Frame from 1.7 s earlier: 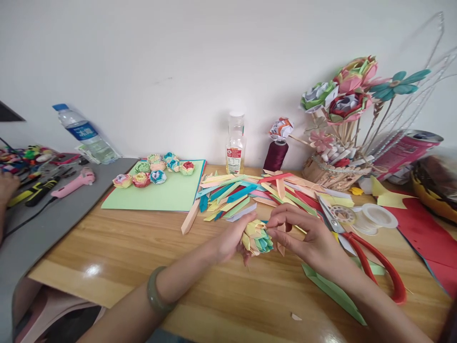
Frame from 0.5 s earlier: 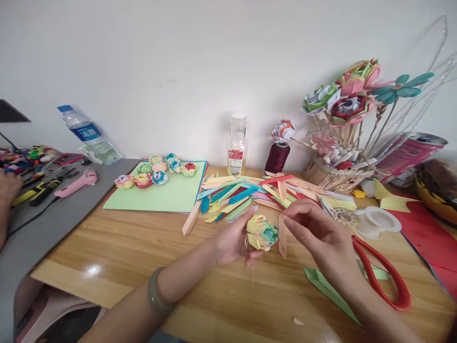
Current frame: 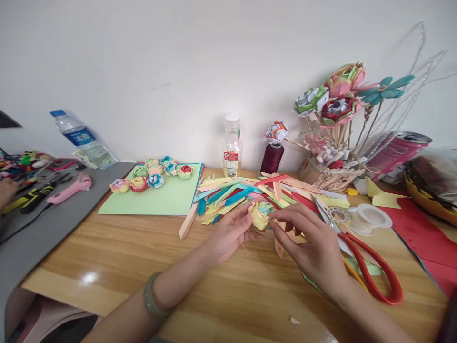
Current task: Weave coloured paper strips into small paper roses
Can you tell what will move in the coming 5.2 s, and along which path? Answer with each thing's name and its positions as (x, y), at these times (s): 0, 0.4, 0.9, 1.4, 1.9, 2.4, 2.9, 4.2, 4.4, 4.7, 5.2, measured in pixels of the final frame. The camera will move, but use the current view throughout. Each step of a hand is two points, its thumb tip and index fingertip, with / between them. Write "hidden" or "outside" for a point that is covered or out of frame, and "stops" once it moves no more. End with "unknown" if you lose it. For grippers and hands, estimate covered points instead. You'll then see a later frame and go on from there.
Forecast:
left hand: (255, 214)/(262, 198) (265, 233)/(259, 195) (266, 236)/(261, 195) (268, 237)/(262, 201) (268, 233)/(262, 204) (266, 231)/(263, 205) (267, 231)/(264, 210) (267, 232)/(262, 203) (267, 233)/(261, 201) (267, 235)/(262, 206) (266, 233)/(262, 207)
right hand: (276, 223)/(270, 219) (277, 225)/(275, 232) (273, 225)/(269, 231) (274, 226)/(273, 239) (277, 225)/(270, 228) (271, 221)/(266, 223) (274, 220)/(268, 221) (267, 223)/(266, 227) (267, 224)/(266, 235) (269, 224)/(272, 239) (268, 228)/(269, 234)

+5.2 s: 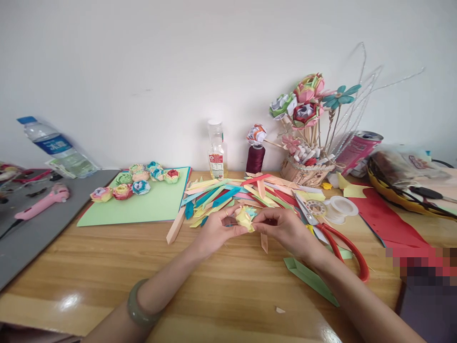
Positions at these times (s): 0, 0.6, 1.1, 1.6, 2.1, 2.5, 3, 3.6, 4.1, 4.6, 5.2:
left hand: (250, 229)/(247, 205) (249, 231)/(246, 203) (249, 229)/(245, 202) (252, 235)/(247, 204) (253, 234)/(247, 205) (249, 230)/(245, 202) (250, 232)/(246, 204) (251, 233)/(246, 204) (252, 231)/(247, 204) (250, 224)/(246, 205) (246, 219)/(246, 208)
right hand: (252, 225)/(253, 230) (255, 227)/(256, 239) (251, 224)/(251, 235) (255, 229)/(255, 236) (253, 228)/(255, 234) (252, 223)/(253, 236) (249, 228)/(254, 234) (249, 231)/(253, 234) (248, 227)/(252, 233) (254, 221)/(250, 226) (264, 215)/(259, 213)

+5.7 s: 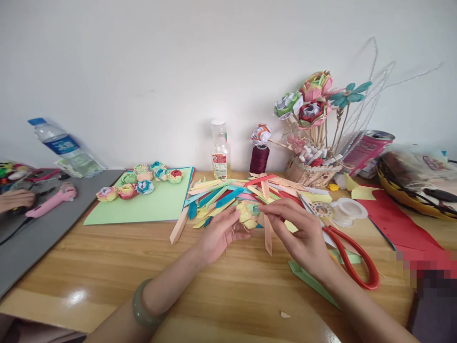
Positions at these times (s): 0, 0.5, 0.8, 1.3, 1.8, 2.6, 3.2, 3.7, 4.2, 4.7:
left hand: (241, 210)/(248, 213) (241, 210)/(250, 216) (235, 205)/(254, 214) (232, 202)/(249, 206) (245, 221)/(245, 204) (245, 226)/(238, 203) (246, 227)/(235, 203) (246, 228)/(236, 204) (248, 229)/(238, 206) (246, 225)/(236, 205)
right hand: (272, 216)/(258, 212) (265, 225)/(247, 217) (265, 217)/(254, 202) (257, 230)/(252, 229) (252, 223)/(254, 222) (250, 222)/(252, 227) (250, 226)/(250, 223) (249, 228)/(252, 230) (256, 225)/(252, 231) (257, 221)/(250, 229)

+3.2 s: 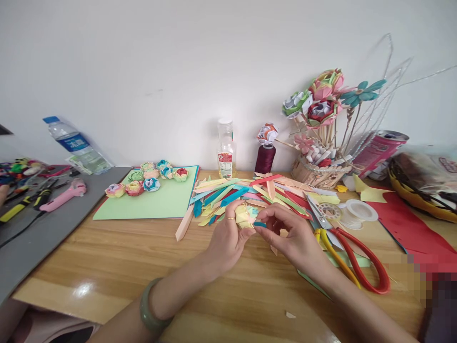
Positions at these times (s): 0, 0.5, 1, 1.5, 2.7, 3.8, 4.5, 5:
yellow paper rose with green and blue centre: (246, 216) (248, 217) (248, 219) (246, 216) (246, 216) (251, 217) (254, 219) (256, 222)
left hand: (252, 226)/(242, 202) (253, 227)/(242, 203) (255, 228)/(244, 205) (252, 224)/(242, 204) (252, 224)/(242, 204) (252, 225)/(244, 199) (254, 228)/(248, 200) (257, 231)/(252, 203)
right hand: (257, 225)/(257, 223) (256, 227)/(258, 229) (263, 224)/(259, 230) (264, 220)/(256, 229) (258, 220)/(257, 232) (263, 218)/(262, 226) (261, 225)/(264, 231) (260, 226)/(264, 233)

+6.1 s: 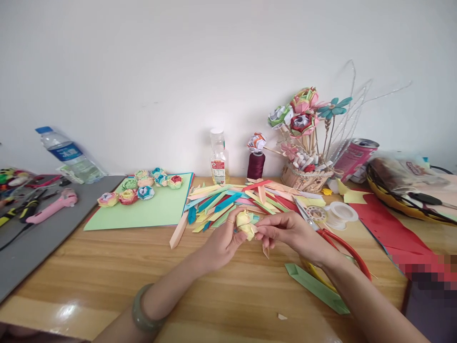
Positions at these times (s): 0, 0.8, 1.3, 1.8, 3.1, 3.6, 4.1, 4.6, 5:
left hand: (246, 230)/(244, 210) (250, 237)/(247, 213) (248, 230)/(245, 209) (249, 234)/(246, 211) (243, 228)/(238, 207) (244, 230)/(239, 207) (242, 234)/(240, 208) (242, 228)/(237, 202) (245, 228)/(237, 203)

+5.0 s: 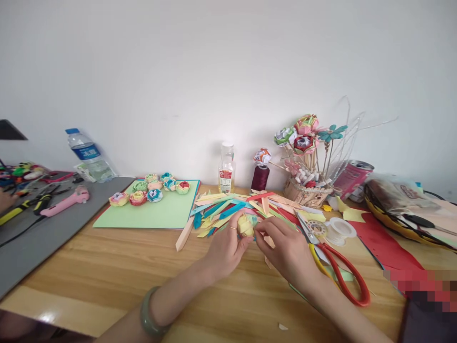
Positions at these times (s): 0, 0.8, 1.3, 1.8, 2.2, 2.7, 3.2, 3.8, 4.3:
yellow paper rose with green and blue centre: (247, 226) (251, 230) stops
left hand: (250, 235)/(243, 211) (253, 238)/(248, 214) (250, 238)/(252, 214) (250, 238)/(254, 213) (250, 238)/(256, 214) (252, 238)/(258, 216) (251, 237)/(256, 214) (254, 239)/(258, 218) (251, 237)/(255, 215)
right hand: (259, 229)/(257, 236) (258, 234)/(260, 239) (256, 235)/(257, 243) (255, 234)/(258, 243) (255, 236)/(255, 241) (255, 236)/(257, 243) (258, 234)/(257, 244) (257, 238)/(261, 247) (260, 232)/(258, 243)

